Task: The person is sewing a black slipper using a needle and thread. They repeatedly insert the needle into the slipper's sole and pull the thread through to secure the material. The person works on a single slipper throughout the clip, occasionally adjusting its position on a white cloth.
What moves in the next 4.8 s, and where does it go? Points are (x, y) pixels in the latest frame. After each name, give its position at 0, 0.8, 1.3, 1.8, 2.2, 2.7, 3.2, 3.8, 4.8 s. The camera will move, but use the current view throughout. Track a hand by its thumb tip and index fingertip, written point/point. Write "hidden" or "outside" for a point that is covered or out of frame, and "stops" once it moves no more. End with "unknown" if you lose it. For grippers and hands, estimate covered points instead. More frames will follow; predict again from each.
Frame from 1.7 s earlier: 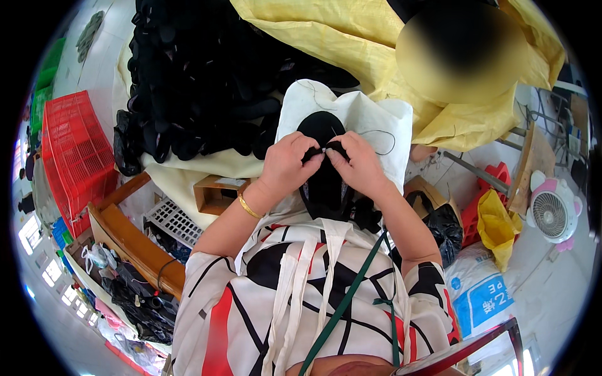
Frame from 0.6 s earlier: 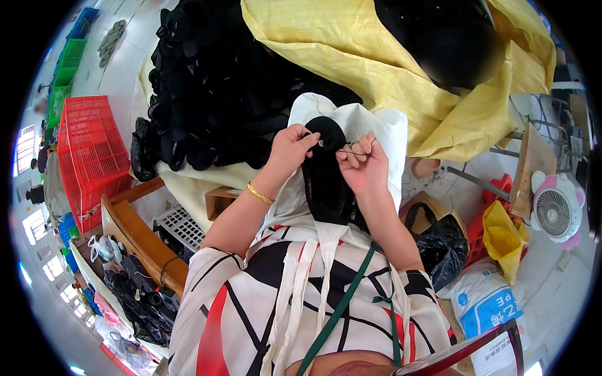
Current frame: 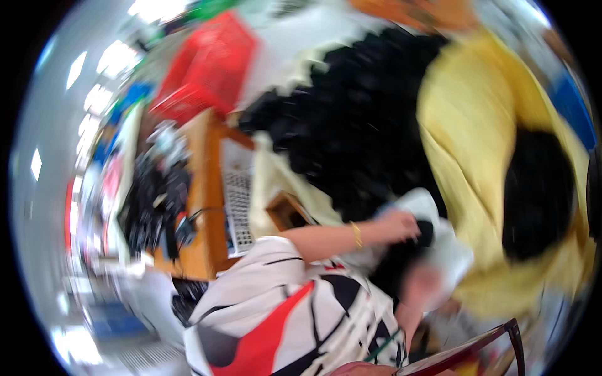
needle with black thread: hidden hidden (427, 273) (424, 261) (406, 237) (404, 235) (404, 234) (405, 231) (412, 227)
left hand: (418, 231)/(412, 232) (408, 223)/(403, 223) (411, 238)/(409, 227) (410, 225)/(403, 221) (407, 223)/(401, 224) (406, 222)/(401, 225) stops
right hand: (439, 266)/(433, 280) (436, 253)/(431, 269) (419, 275)/(422, 274) (422, 265)/(422, 262) (406, 244)/(406, 244) (406, 242)/(406, 241) (406, 240)/(407, 241) (406, 240)/(407, 239) (413, 232)/(417, 232)

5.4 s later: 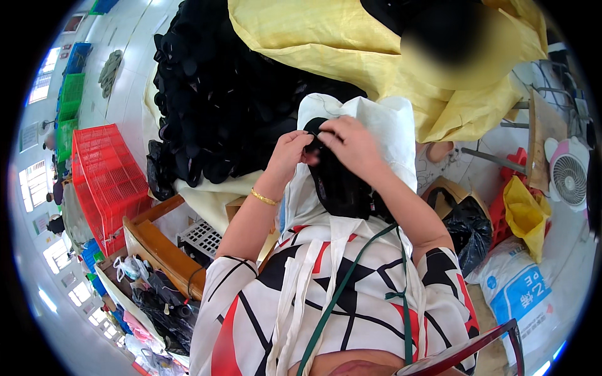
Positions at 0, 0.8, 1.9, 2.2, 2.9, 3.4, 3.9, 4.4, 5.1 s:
black slipper: (334, 173) (334, 167) (333, 172) (320, 171) (337, 200) (350, 190) (339, 188) (344, 185) (338, 188)
needle with black thread: (317, 134) (457, 107) (325, 127) (332, 136) (377, 179) (403, 194) (382, 176) (408, 178) (356, 165)
left hand: (311, 135)/(316, 141) (313, 134)/(316, 141) (316, 150)/(312, 131) (316, 142)/(324, 126) (364, 168)/(354, 178) (364, 182)/(348, 176) (358, 158)/(339, 164) (356, 167)/(353, 171) (349, 171)/(343, 178)
right hand: (325, 136)/(326, 130) (479, 97)/(479, 107) (333, 105)/(326, 118) (344, 135)/(342, 150) (376, 178)/(378, 177) (401, 194)/(405, 191) (379, 182)/(385, 179) (411, 180)/(410, 177) (365, 170)/(366, 170)

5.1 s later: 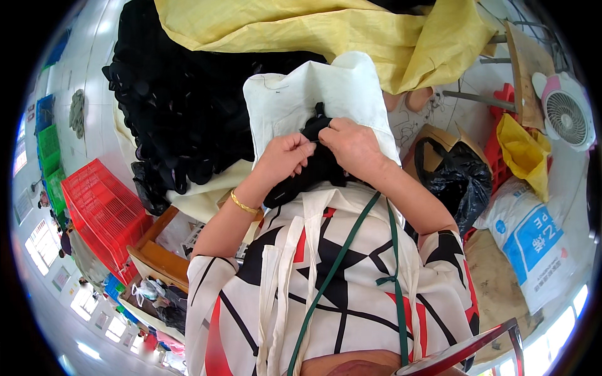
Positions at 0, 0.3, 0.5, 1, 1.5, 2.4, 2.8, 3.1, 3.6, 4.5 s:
black slipper: (306, 167) (304, 170) (303, 171) (308, 163) (310, 161) (320, 160) (323, 161) (322, 161) (319, 166) (316, 163)
needle with black thread: (318, 139) (314, 142) (310, 145) (414, 112) (426, 112) (498, 180) (369, 141) (322, 143) (316, 146) (429, 117)
left hand: (313, 146)/(309, 155) (311, 143)/(309, 148) (313, 145)/(312, 149) (298, 145)/(296, 151) (313, 145)/(297, 148) (329, 148)/(317, 157) (314, 147)/(312, 153) (316, 156)/(312, 152) (315, 151)/(314, 149) (318, 145)/(315, 144)
right hand: (330, 142)/(330, 141) (321, 143)/(320, 141) (315, 142)/(316, 139) (416, 111)/(417, 110) (427, 106)/(424, 108) (502, 193)/(500, 188) (373, 145)/(374, 143) (330, 147)/(331, 145) (320, 143)/(319, 141) (436, 110)/(432, 112)

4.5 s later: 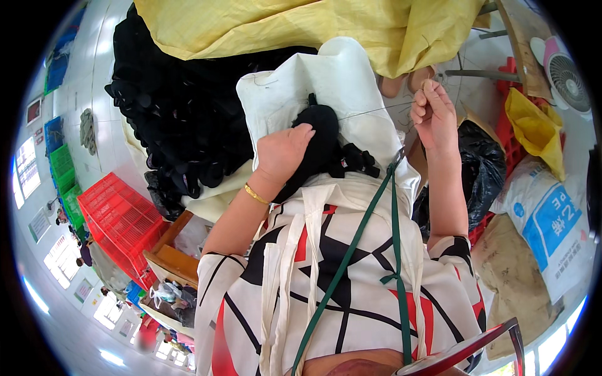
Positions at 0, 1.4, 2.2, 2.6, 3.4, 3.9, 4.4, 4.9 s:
black slipper: (309, 152) (308, 153) (300, 157) (299, 154) (304, 150) (311, 146) (312, 138) (293, 156)
needle with black thread: (421, 92) (358, 95) (358, 95) (358, 95) (358, 95) (342, 129) (337, 125) (314, 122)
metal thread snips on green strap: (399, 156) (394, 164) (317, 130) (315, 128) (383, 150) hidden hidden hidden
left hand: (311, 134)/(307, 133) (310, 122)/(308, 123) (309, 121)/(311, 123) (310, 122)/(311, 125) (282, 80)/(290, 96) (307, 144)/(311, 147) (311, 142)/(313, 139) (310, 156)/(305, 157)
right hand: (429, 84)/(425, 86) (387, 158)/(405, 169) (323, 138)/(336, 133) (321, 136)/(332, 132) (380, 161)/(389, 147) (350, 134)/(353, 131) (344, 134)/(342, 122) (311, 129)/(318, 131)

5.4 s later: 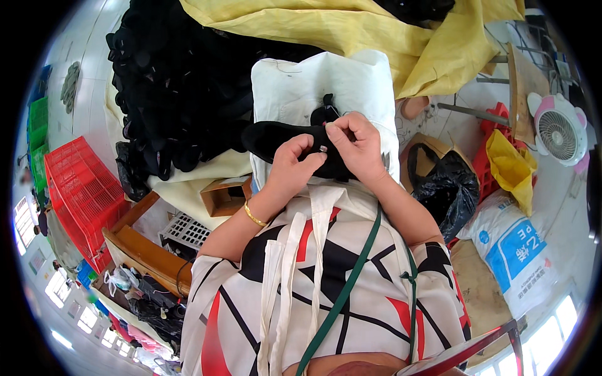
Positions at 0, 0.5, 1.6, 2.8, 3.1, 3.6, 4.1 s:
needle with black thread: (329, 123) (337, 113) (396, 133) (344, 120) (355, 119) (328, 146) (327, 148)
small black bow: hidden hidden (360, 156) (314, 125) (310, 126) (312, 149) (315, 153)
left hand: (321, 154)/(305, 159) (311, 147)/(296, 150) (366, 165)/(366, 149) (325, 134)/(326, 125) (317, 135)/(321, 125) (313, 152)/(320, 141) (316, 157)/(322, 145)
right hand: (329, 127)/(335, 133) (335, 118)/(342, 114) (394, 138)/(391, 143) (342, 129)/(344, 125) (359, 119)/(355, 114) (346, 149)/(337, 143) (345, 152)/(335, 147)

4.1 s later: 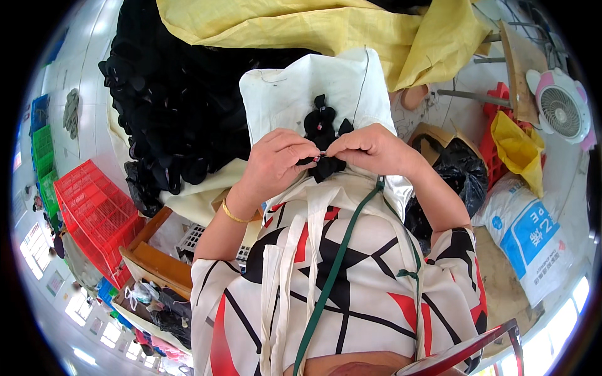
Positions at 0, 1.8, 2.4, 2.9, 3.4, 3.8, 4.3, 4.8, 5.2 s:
black slipper: hidden hidden (257, 134) (257, 134) (262, 137) (233, 129) (291, 145) (295, 133) (297, 131)
needle with black thread: (323, 153) (316, 150) (361, 116) (338, 109) (338, 114) (336, 119) (343, 124) (335, 129) (311, 125)
small black bow: (345, 128) (345, 128) (345, 128) (347, 117) (347, 120) (335, 118) (342, 119) stops
left hand: (313, 164)/(316, 152) (318, 159)/(315, 151) (309, 154)/(305, 152) (251, 135)/(250, 134) (265, 133)/(263, 131) (244, 166)/(242, 160) (307, 169)/(301, 147) (294, 127)/(296, 130) (299, 126)/(298, 126)
right hand: (340, 156)/(330, 152) (322, 165)/(325, 164) (372, 108)/(369, 103) (335, 113)/(337, 111) (335, 117)/(336, 114) (333, 118)/(333, 119) (343, 121)/(340, 124) (334, 137)/(331, 132) (322, 132)/(319, 130)

